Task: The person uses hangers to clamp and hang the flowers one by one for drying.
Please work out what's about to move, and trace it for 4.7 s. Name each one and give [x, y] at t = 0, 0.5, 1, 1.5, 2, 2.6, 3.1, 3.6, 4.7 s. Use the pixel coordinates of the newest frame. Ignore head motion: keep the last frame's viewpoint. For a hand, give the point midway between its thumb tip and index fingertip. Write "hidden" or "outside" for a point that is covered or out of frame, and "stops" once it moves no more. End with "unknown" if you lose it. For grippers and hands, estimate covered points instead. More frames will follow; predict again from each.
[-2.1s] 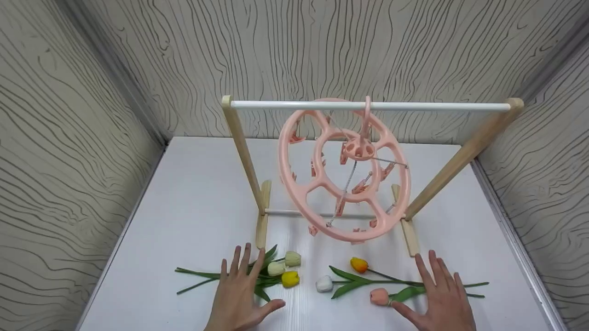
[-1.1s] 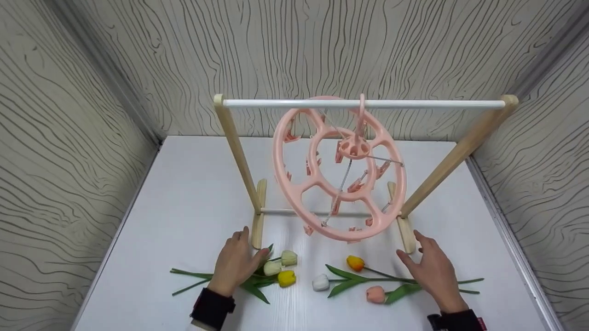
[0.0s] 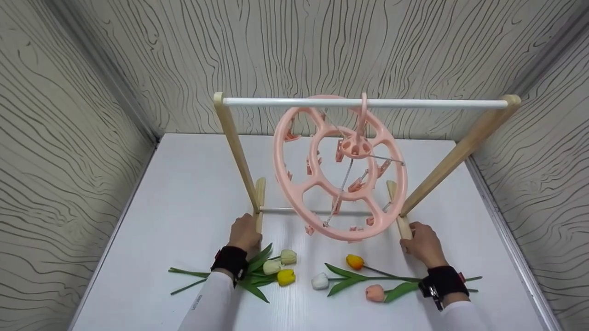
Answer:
wooden rack with white rails: [349, 165] [345, 167] [338, 170] stops
pink round clip hanger: [341, 167] [337, 169] [328, 173] stops
orange tulip: [396, 277] [396, 277] [396, 277] [396, 277] [396, 277] [396, 277] [392, 278] [391, 275] [387, 263]
left hand: [263, 239] [258, 240] [253, 243] [251, 244] [254, 242] [282, 263] [291, 270] [291, 270] [309, 278]
right hand: [414, 244] [409, 247] [405, 249] [404, 250] [398, 260] [389, 286] [387, 285] [382, 282] [376, 277]

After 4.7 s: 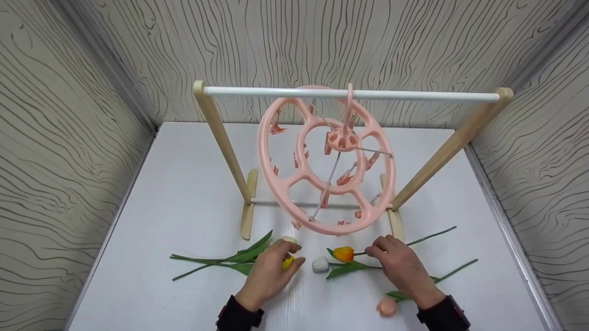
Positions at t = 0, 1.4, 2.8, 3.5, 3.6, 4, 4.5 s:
orange tulip: [387, 249] [369, 260] [351, 259] [335, 258] [330, 257] [298, 248] [278, 231]
left hand: [310, 263] [338, 273] [336, 273] [318, 274] [314, 274] [299, 268] [286, 251]
right hand: [375, 262] [359, 269] [364, 266] [371, 284] [370, 285] [336, 260] [313, 237]

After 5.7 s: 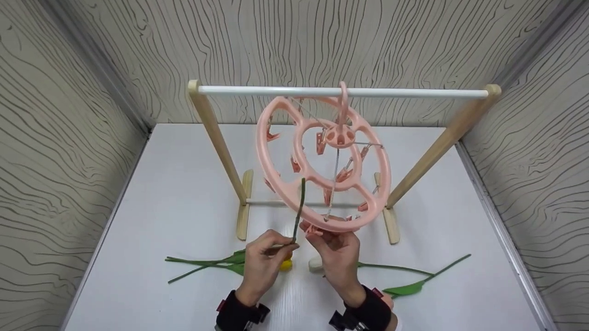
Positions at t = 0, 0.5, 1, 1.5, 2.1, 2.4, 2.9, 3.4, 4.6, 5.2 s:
orange tulip: [295, 234] [311, 240] [319, 238] [321, 242] [321, 242] [318, 237] [309, 231] [304, 227] stops
left hand: [303, 252] [318, 257] [327, 258] [330, 257] [331, 255] [332, 254] [333, 251] [325, 251] [305, 265] [321, 270]
right hand: [318, 235] [329, 234] [332, 235] [338, 237] [340, 238] [350, 244] [362, 261] [377, 273] stops

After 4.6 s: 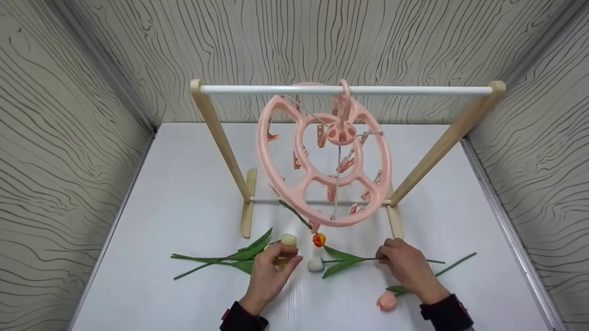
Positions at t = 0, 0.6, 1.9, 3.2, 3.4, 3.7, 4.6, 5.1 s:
pale blue-white tulip: [368, 259] [367, 263] [343, 259] [327, 260] [315, 261] [301, 257] [288, 255] [281, 256]
left hand: [309, 262] [324, 267] [354, 274] [338, 271] [328, 270] [313, 268] [299, 263] [297, 263]
right hand: [386, 269] [383, 268] [364, 265] [370, 247] [373, 242] [359, 234] [368, 226] [400, 208]

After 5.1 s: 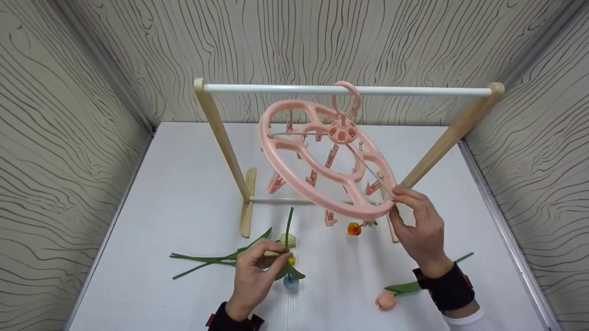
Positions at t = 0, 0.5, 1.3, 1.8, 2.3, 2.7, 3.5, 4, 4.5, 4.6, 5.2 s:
pale blue-white tulip: [287, 252] [289, 252] [290, 252] [288, 251] [288, 249] [288, 248] [290, 246] [296, 239] [304, 232] [305, 231] [311, 229]
left hand: [297, 262] [298, 261] [299, 261] [298, 261] [297, 258] [297, 256] [299, 254] [306, 247] [314, 240] [315, 240] [320, 236]
right hand: [399, 208] [398, 201] [395, 202] [400, 209] [352, 245] [335, 223] [330, 219] [336, 218] stops

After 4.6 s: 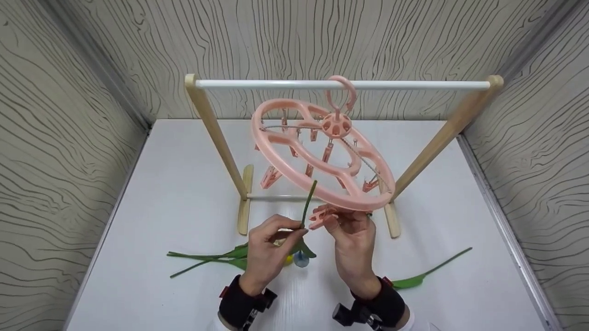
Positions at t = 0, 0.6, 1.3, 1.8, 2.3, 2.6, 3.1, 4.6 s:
pale blue-white tulip: [302, 229] [308, 226] [312, 225] [312, 227] [313, 227] [312, 227] [311, 221] [300, 220]
left hand: [312, 237] [317, 234] [322, 233] [323, 234] [323, 237] [322, 237] [315, 239] [302, 253]
right hand: [334, 215] [335, 215] [334, 216] [334, 227] [359, 252] [382, 253] [414, 249] [445, 264]

